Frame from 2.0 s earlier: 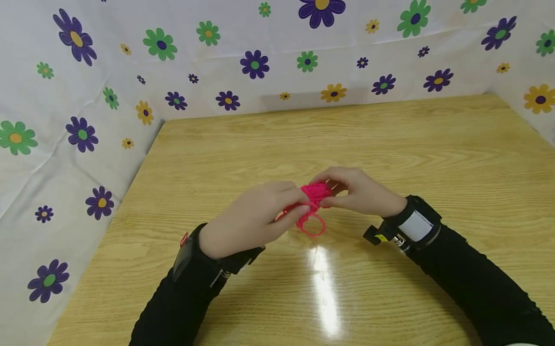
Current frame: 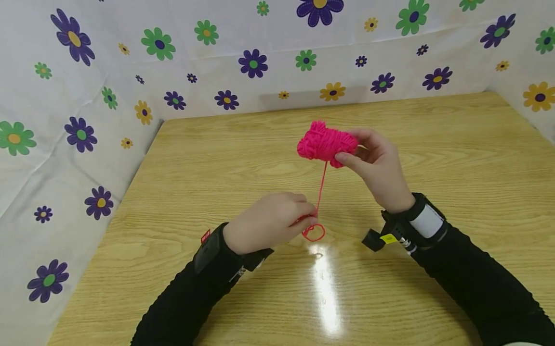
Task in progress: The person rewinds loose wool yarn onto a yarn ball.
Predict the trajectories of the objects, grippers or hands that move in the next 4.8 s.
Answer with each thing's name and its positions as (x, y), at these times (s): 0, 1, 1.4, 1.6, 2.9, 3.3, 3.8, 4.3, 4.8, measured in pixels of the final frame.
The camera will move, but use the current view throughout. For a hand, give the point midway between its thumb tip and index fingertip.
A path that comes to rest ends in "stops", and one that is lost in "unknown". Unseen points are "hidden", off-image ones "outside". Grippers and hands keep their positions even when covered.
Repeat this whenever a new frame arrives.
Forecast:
pink yarn ball: (327, 144) (306, 210) (312, 223) (316, 219) (334, 138) (322, 154) (304, 203) (311, 208) (320, 166)
left hand: (304, 221) (270, 191) (267, 185) (269, 186) (295, 212) (288, 210) (274, 193) (279, 193) (290, 203)
right hand: (327, 147) (302, 201) (309, 209) (313, 204) (334, 141) (321, 154) (303, 194) (309, 194) (321, 162)

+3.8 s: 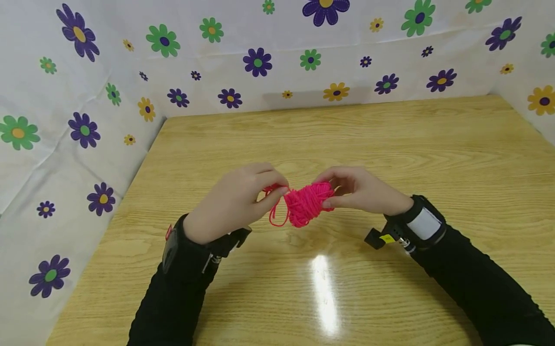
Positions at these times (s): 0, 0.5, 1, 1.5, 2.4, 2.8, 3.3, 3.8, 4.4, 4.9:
pink yarn ball: (308, 203) (315, 208) (325, 165) (321, 158) (305, 217) (313, 229) (324, 233) (329, 211) (330, 154) (322, 156)
left hand: (279, 192) (283, 192) (294, 202) (304, 215) (290, 204) (280, 195) (276, 188) (281, 193) (296, 205) (305, 215)
right hand: (307, 194) (314, 193) (326, 162) (321, 158) (302, 207) (308, 217) (318, 217) (326, 195) (332, 152) (323, 157)

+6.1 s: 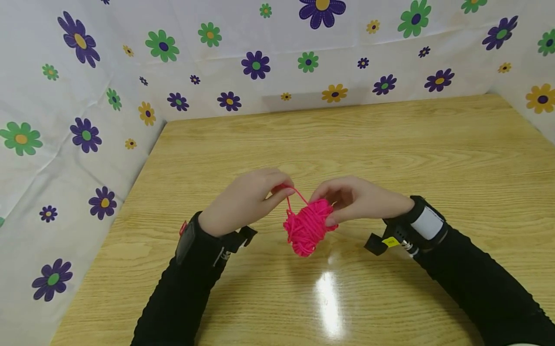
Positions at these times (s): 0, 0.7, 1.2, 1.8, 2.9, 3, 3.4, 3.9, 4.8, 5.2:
pink yarn ball: (310, 226) (324, 216) (331, 176) (334, 143) (305, 219) (308, 220) (317, 217) (322, 177) (317, 165) (310, 189)
left hand: (284, 194) (281, 191) (290, 199) (300, 211) (281, 187) (280, 185) (281, 185) (291, 196) (298, 207) (290, 201)
right hand: (307, 211) (322, 201) (332, 167) (334, 145) (304, 207) (306, 207) (316, 203) (323, 171) (318, 164) (307, 185)

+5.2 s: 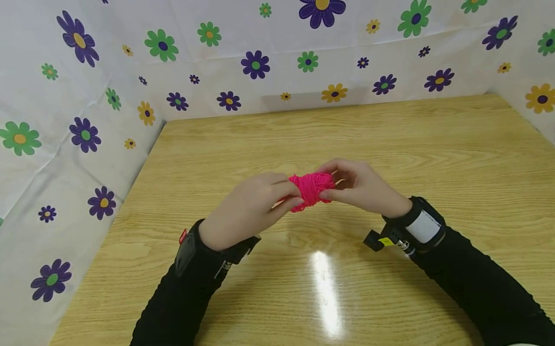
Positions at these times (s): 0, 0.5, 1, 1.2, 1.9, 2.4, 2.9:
pink yarn ball: (310, 189) (307, 211) (310, 211) (311, 208) (315, 186) (320, 185) (321, 187)
left hand: (290, 201) (286, 198) (288, 195) (290, 192) (292, 174) (303, 179) (306, 182)
right hand: (307, 185) (305, 201) (309, 198) (310, 195) (317, 175) (316, 168) (313, 177)

